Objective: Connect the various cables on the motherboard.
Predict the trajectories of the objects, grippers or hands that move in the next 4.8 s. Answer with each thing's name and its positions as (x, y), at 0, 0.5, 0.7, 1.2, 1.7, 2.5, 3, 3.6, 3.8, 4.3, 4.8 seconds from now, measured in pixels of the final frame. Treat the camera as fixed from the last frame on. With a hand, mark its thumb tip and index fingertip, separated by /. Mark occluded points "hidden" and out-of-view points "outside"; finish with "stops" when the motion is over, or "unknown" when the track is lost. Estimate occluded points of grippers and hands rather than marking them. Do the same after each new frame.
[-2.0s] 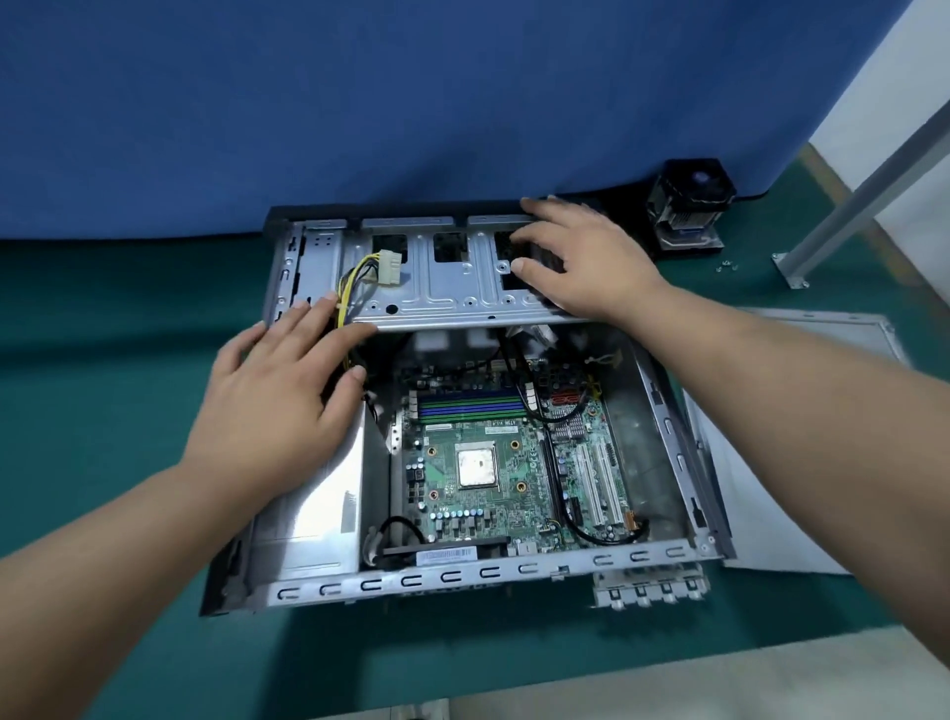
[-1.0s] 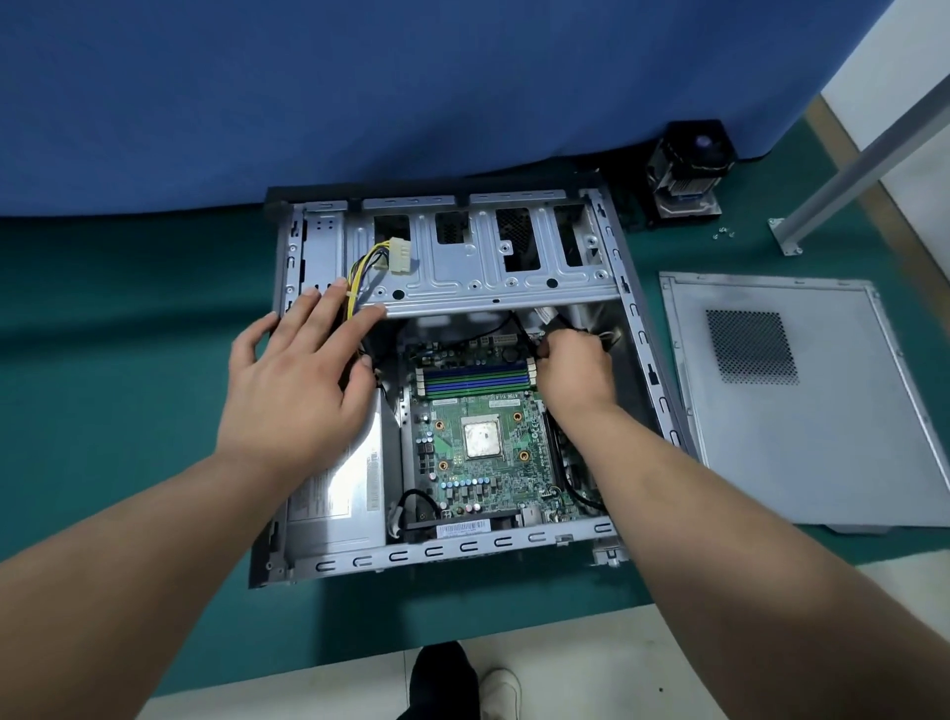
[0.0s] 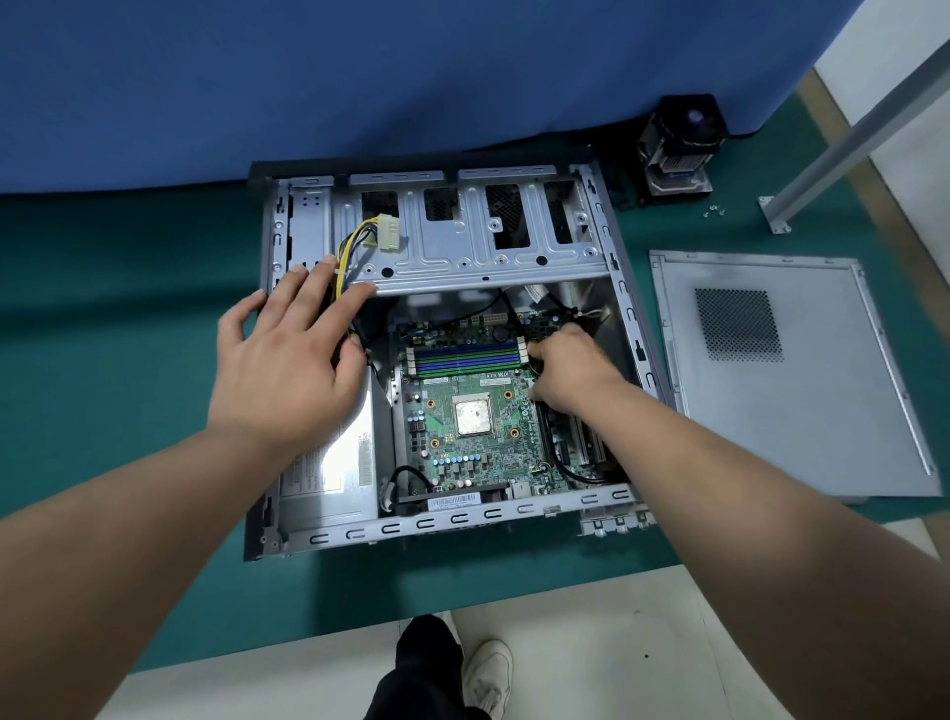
yellow and black power cable bundle with large white connector: (349, 245) (349, 245) (349, 245) (349, 245) (349, 245) (349, 245) (349, 245) (314, 250) stops
thin yellow power cable with small connector: hidden hidden hidden hidden hidden hidden hidden (344, 270) (353, 267) (369, 300) (449, 351)
left hand: (345, 335)/(360, 282) (346, 333)/(359, 280) (345, 335)/(359, 279) (339, 334)/(360, 281) (341, 329)/(358, 280) (339, 324)/(329, 259) (342, 329)/(344, 267) (338, 329)/(331, 283) (329, 344)/(331, 291) (325, 351)/(334, 301) (325, 349)/(341, 294)
right hand: (539, 388)/(534, 355) (540, 371)/(535, 351) (550, 369)/(532, 339) (516, 354)/(508, 331) (454, 383)/(410, 342) (406, 242)/(401, 211) (347, 225)/(344, 207) (362, 248)/(355, 230) (404, 241)/(407, 232) (414, 299)/(427, 302) (533, 353)/(536, 357)

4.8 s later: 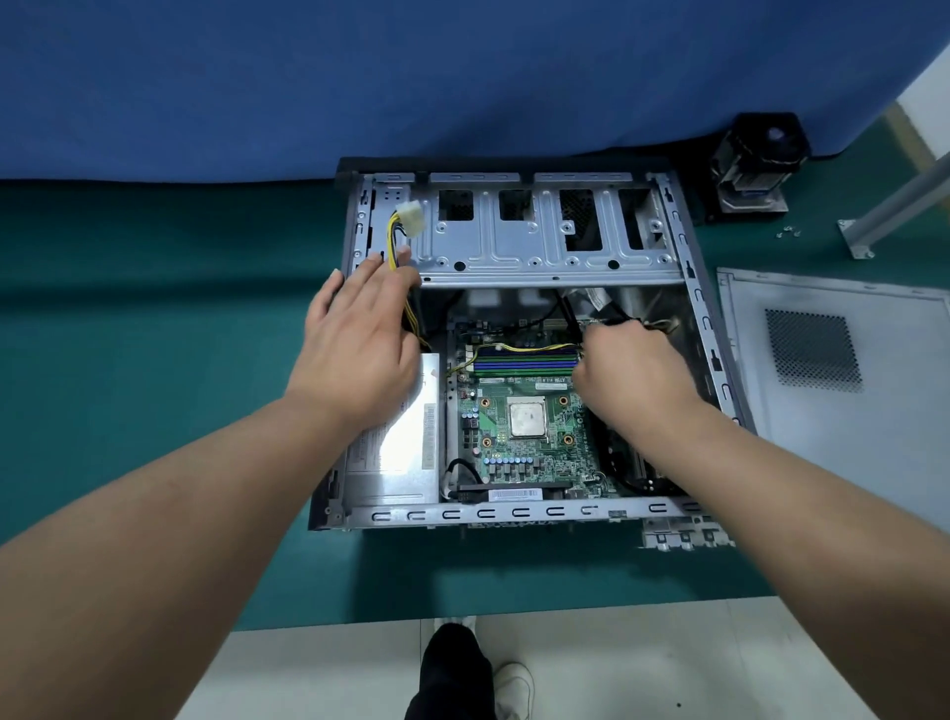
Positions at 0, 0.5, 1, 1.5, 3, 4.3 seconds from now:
left hand: (398, 334)/(416, 283) (399, 335)/(417, 283) (396, 334)/(419, 283) (397, 334)/(419, 283) (395, 332)/(417, 282) (415, 319)/(432, 282)
right hand: (598, 357)/(603, 361) (554, 329)/(544, 318) (555, 328)/(533, 312) (562, 338)/(539, 314) (547, 319)/(516, 304) (553, 373)/(546, 334)

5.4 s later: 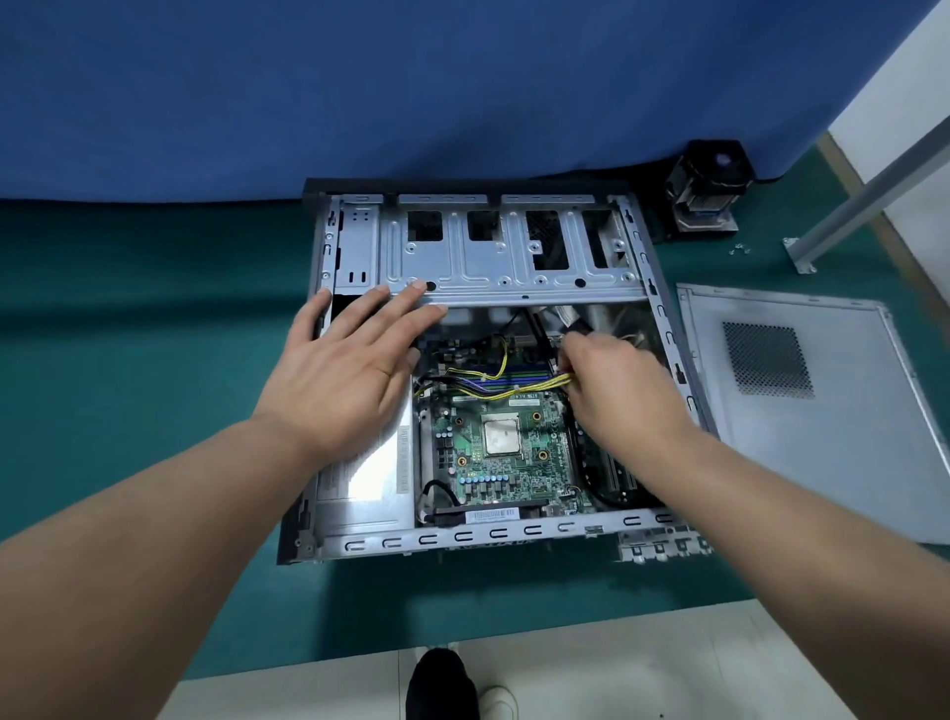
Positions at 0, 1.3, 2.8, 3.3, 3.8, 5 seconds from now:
yellow and black power cable bundle with large white connector: (497, 390) (475, 363) (477, 370) (482, 369) (482, 369) (514, 352)
left hand: (408, 347)/(430, 298) (409, 343)/(427, 298) (408, 343)/(425, 306) (406, 344)/(425, 308) (402, 349)/(424, 316) (458, 366)/(482, 355)
right hand: (587, 381)/(572, 365) (551, 344)/(521, 321) (555, 375)/(534, 352) (573, 377)/(560, 360) (592, 381)/(617, 394) (594, 370)/(616, 395)

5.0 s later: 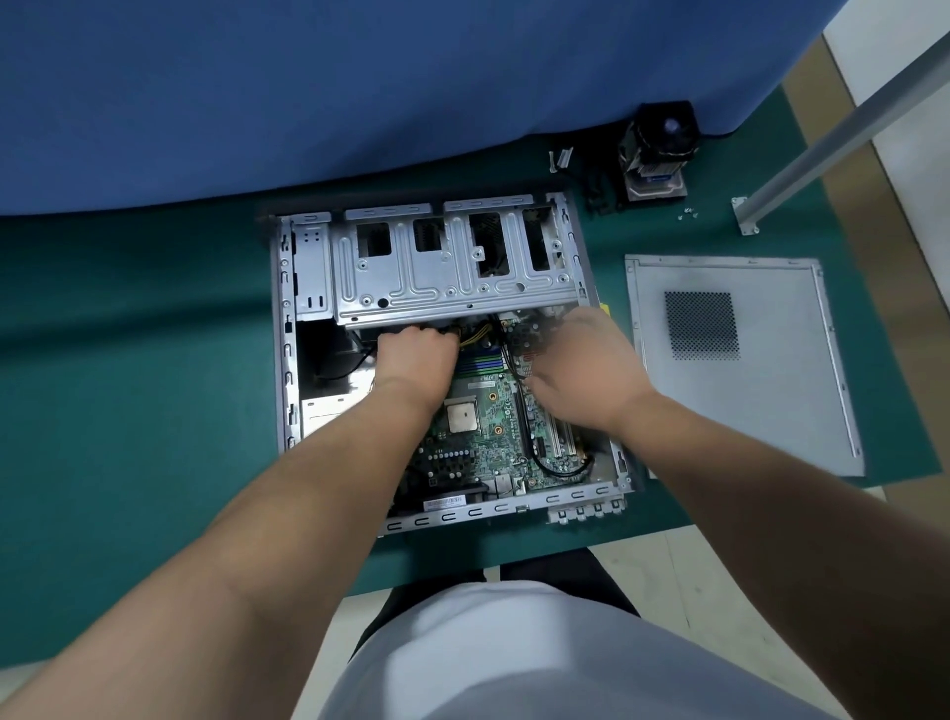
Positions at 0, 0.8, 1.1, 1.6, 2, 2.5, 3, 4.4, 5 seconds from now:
yellow and black power cable bundle with large white connector: (469, 341) (459, 343) (466, 343) (461, 348) (442, 354) stops
black SATA power cable: (594, 181) (594, 181) (594, 181) (594, 181) (594, 181) (586, 172) (614, 179) (451, 333) (458, 309)
left hand: (417, 365)/(439, 350) (415, 378)/(419, 364) (431, 404)/(441, 350) (426, 334)/(447, 311) (469, 223)/(458, 183) (466, 228)/(450, 190) (473, 225)/(456, 188) (385, 256)/(389, 227) (351, 277)/(353, 245)
right hand: (532, 367)/(554, 383) (536, 363)/(559, 381) (535, 365)/(555, 382) (527, 373)/(543, 384) (608, 257)/(601, 244) (568, 210)/(571, 206) (635, 195)/(612, 187) (473, 351)/(470, 348) (498, 297)/(488, 289)

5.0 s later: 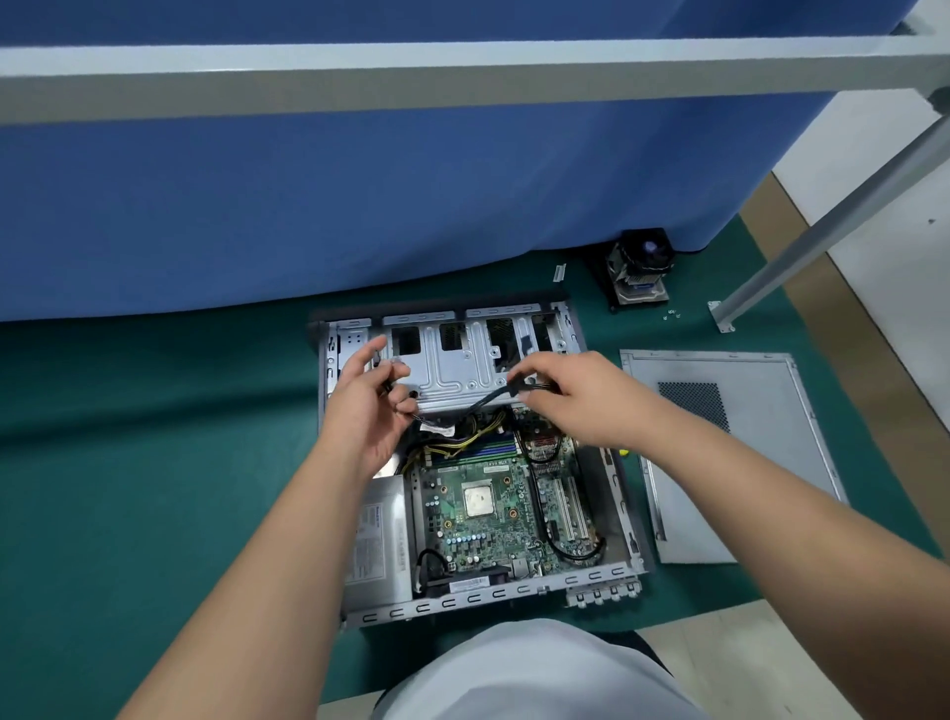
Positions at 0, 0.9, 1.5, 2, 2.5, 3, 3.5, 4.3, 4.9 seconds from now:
black SATA power cable: (482, 401) (471, 337) (472, 320) (424, 361) (436, 350) (453, 354) stops
left hand: (389, 373)/(392, 347) (417, 364)/(425, 371) (436, 408)/(453, 423) (486, 468)/(497, 471) (475, 436)/(484, 435) (488, 460)/(480, 433) (482, 455)/(482, 433) (415, 439)/(410, 398) (412, 440)/(407, 400)
right hand: (519, 392)/(509, 385) (540, 371)/(552, 381) (563, 239)/(553, 225) (468, 286)/(456, 277) (504, 363)/(497, 363) (487, 453)/(487, 456) (492, 468)/(494, 466) (500, 430)/(504, 427) (501, 427)/(505, 436)

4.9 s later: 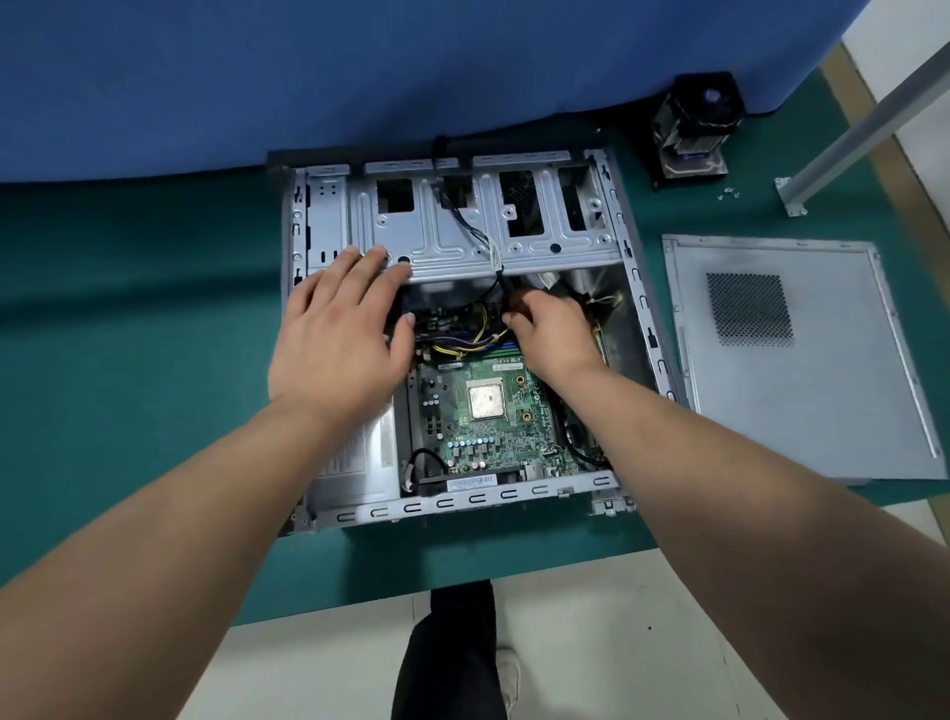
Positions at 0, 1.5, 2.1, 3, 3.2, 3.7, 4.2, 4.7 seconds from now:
left hand: (401, 313)/(396, 265) (398, 315)/(398, 261) (397, 314)/(397, 260) (395, 316)/(399, 260) (394, 317)/(398, 261) (394, 319)/(398, 264) (395, 320)/(395, 265) (415, 276)/(406, 254)
right hand: (514, 314)/(519, 325) (509, 303)/(504, 285) (509, 304)/(500, 290) (508, 306)/(503, 292) (508, 307)/(502, 297) (560, 258)/(554, 250) (560, 233)/(566, 199) (562, 231)/(566, 198)

